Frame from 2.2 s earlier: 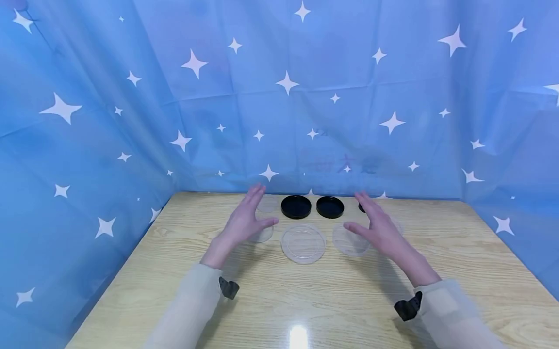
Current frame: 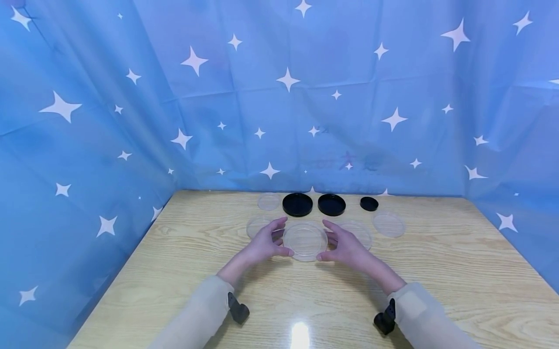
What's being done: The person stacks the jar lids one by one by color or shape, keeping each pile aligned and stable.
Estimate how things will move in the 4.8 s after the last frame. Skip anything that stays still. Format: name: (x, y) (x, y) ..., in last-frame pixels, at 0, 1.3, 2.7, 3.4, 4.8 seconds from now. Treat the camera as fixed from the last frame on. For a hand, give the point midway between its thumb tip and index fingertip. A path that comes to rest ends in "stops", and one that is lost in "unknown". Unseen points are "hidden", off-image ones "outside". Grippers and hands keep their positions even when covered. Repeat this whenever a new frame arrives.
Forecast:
large clear plastic lid: (306, 241) (306, 244) (303, 248) (285, 266) (279, 275)
left hand: (297, 234) (295, 242) (291, 248) (273, 268) (267, 275)
right hand: (327, 239) (329, 245) (327, 247) (312, 265) (305, 274)

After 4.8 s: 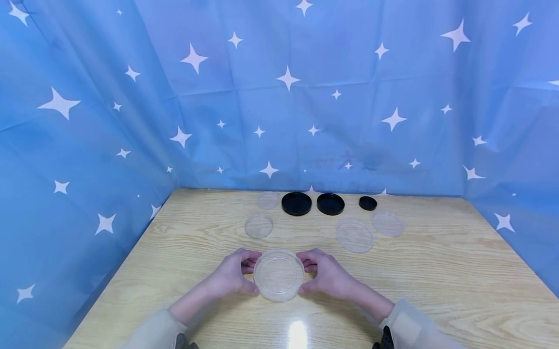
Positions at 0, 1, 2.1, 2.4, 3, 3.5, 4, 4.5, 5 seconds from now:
left hand: (266, 274) (264, 269) (266, 253) (287, 237) (330, 224) (342, 221) (347, 232) (350, 233) (351, 240)
right hand: (304, 273) (305, 267) (333, 251) (359, 237) (386, 233) (387, 236) (382, 238) (379, 239) (379, 245)

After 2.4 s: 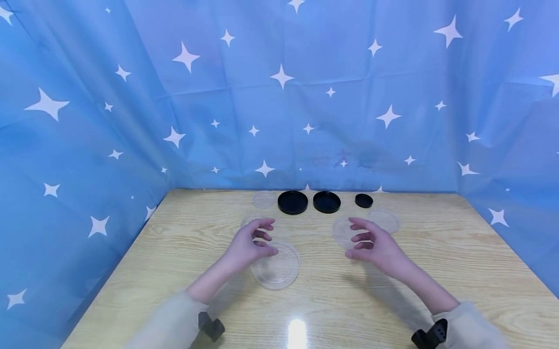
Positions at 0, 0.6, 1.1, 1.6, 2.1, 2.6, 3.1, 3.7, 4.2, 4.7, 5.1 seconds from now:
medium clear plastic lid: (351, 233) (351, 233) (351, 233) (351, 233) (353, 233) (354, 239) (354, 242) (354, 242) (342, 237) (325, 238) (307, 244)
left hand: (283, 237) (326, 223) (337, 219) (343, 230) (346, 231) (347, 238) (347, 242) (348, 242) (336, 236) (318, 239) (301, 246)
right hand: (355, 235) (382, 231) (383, 234) (378, 235) (375, 236) (375, 242) (376, 247) (376, 246) (365, 239) (347, 239) (329, 244)

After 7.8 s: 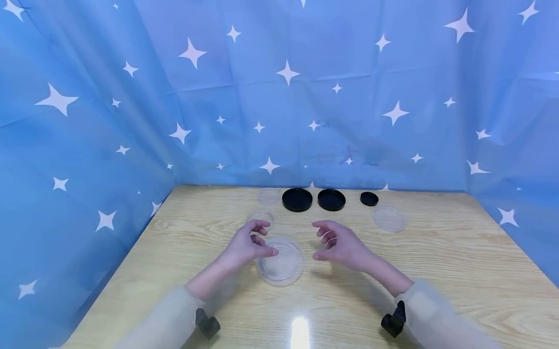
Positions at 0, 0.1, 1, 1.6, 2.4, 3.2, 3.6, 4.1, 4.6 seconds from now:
left hand: (280, 239) (286, 236) (324, 226) (351, 229) (378, 231) (378, 218) (378, 217) (382, 217) (384, 218)
right hand: (321, 240) (328, 237) (366, 233) (386, 228) (418, 222) (417, 217) (415, 217) (414, 218) (410, 219)

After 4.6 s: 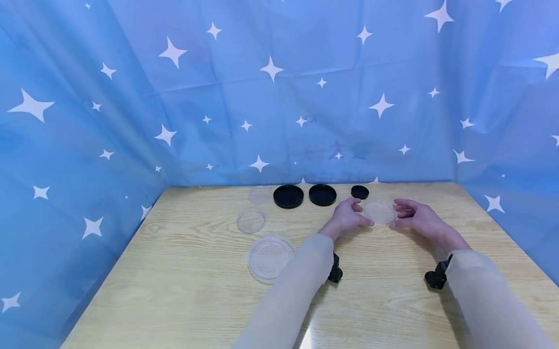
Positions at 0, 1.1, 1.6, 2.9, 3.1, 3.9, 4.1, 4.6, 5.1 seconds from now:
smaller clear plastic lid: (380, 212) (377, 216) (377, 217) (373, 216) (370, 215) (337, 218) (325, 221) (296, 231) (276, 240)
left hand: (374, 211) (376, 216) (376, 217) (371, 214) (368, 214) (333, 219) (321, 223) (290, 233) (272, 243)
right hand: (400, 211) (395, 216) (395, 217) (391, 215) (388, 215) (357, 218) (346, 221) (317, 230) (298, 237)

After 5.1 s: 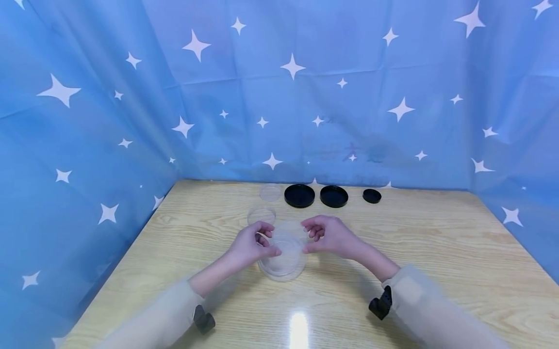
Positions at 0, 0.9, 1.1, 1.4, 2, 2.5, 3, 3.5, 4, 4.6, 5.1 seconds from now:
smaller clear plastic lid: (289, 238) (278, 251) stops
left hand: (284, 241) (271, 253) (269, 255) (271, 255) (271, 255) (271, 254) (272, 243) (265, 224) (253, 220) stops
right hand: (310, 237) (295, 251) (294, 253) (295, 253) (296, 253) (295, 250) (303, 238) (305, 221) (292, 212) (282, 216) (280, 216)

